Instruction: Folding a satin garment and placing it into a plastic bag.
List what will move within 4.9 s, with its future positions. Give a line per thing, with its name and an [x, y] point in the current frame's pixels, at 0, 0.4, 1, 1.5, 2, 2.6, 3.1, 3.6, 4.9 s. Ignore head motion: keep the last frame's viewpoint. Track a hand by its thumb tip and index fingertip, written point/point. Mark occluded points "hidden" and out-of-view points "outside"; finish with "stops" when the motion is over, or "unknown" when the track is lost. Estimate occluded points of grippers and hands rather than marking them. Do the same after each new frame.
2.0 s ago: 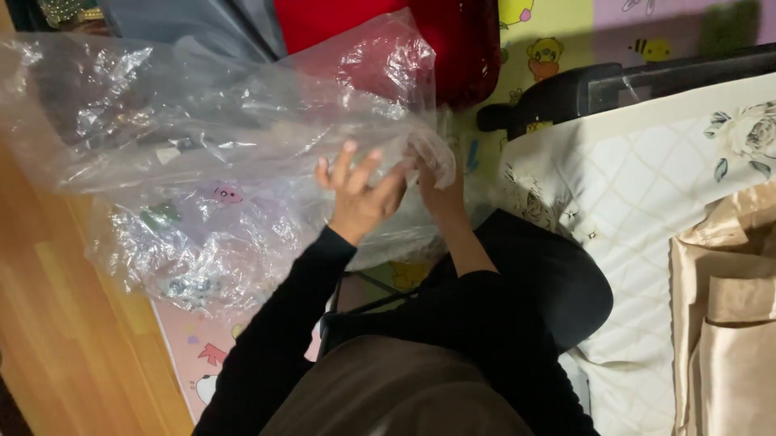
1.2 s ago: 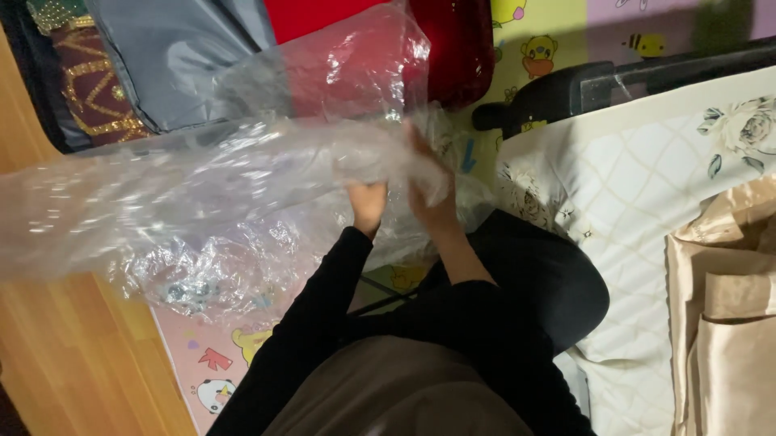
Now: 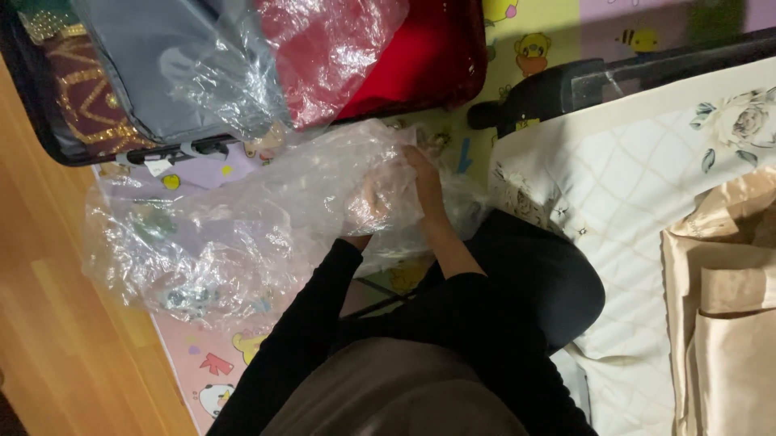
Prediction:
clear plastic bag: [297, 194] [296, 160] [302, 146] [308, 142] [319, 130] [333, 95] [372, 65] [387, 103] [502, 120]
left hand: [385, 188]/[373, 173] [374, 203]/[371, 205] [396, 208]/[372, 205] [386, 196]/[377, 203] [382, 193]/[374, 204] [416, 228]/[386, 162] [393, 209]/[398, 214] [413, 183]/[382, 136] [555, 255]/[543, 184]
right hand: [409, 145]/[402, 148] [413, 143]/[408, 146] [402, 161]/[408, 136] [411, 170]/[421, 135] [416, 186]/[441, 133] [445, 128]/[454, 99] [484, 85]/[475, 81] [492, 87]/[490, 101] [676, 285]/[700, 216]

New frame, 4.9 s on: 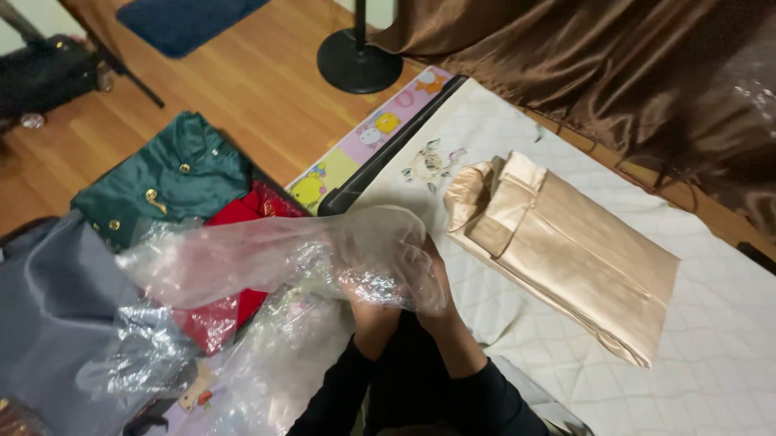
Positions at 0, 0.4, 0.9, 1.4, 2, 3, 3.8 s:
clear plastic bag: [291, 257] [364, 252] [493, 252] [583, 262] [617, 221] [638, 235] [635, 254]
left hand: [411, 288]/[364, 261] [478, 290]/[431, 239] [595, 325]/[582, 262] [689, 316]/[663, 260] [649, 264]/[658, 230] [578, 276]/[621, 269] [597, 248]/[605, 251]
right hand: [400, 254]/[387, 221] [481, 278]/[489, 238] [573, 312]/[554, 299] [580, 333]/[575, 336] [571, 337]/[563, 348] [609, 326]/[594, 319] [636, 348]/[624, 323]

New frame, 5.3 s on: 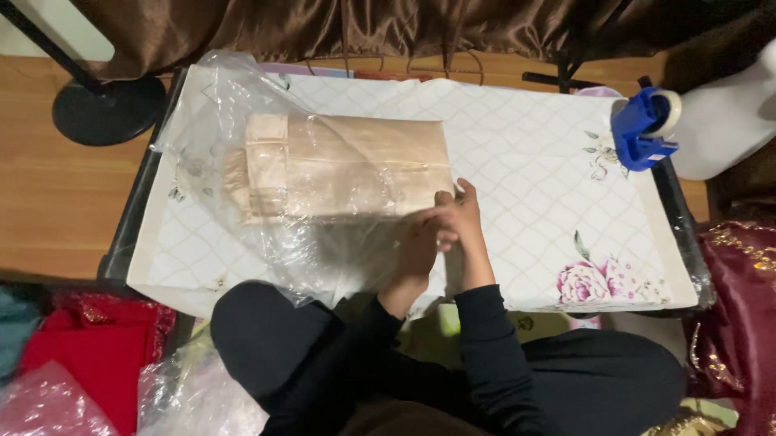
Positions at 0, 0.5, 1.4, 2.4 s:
clear plastic bag: [279, 182] [281, 181] [281, 181] [313, 155]
folded champagne satin garment: [342, 167] [340, 168] [349, 174] [425, 174]
left hand: [440, 219]/[447, 210] [419, 204]/[418, 214] [408, 222]/[394, 207] [384, 202]/[365, 188]
right hand: [440, 193]/[462, 182] [436, 183]/[457, 185] [451, 194]/[444, 200] [497, 214]/[482, 209]

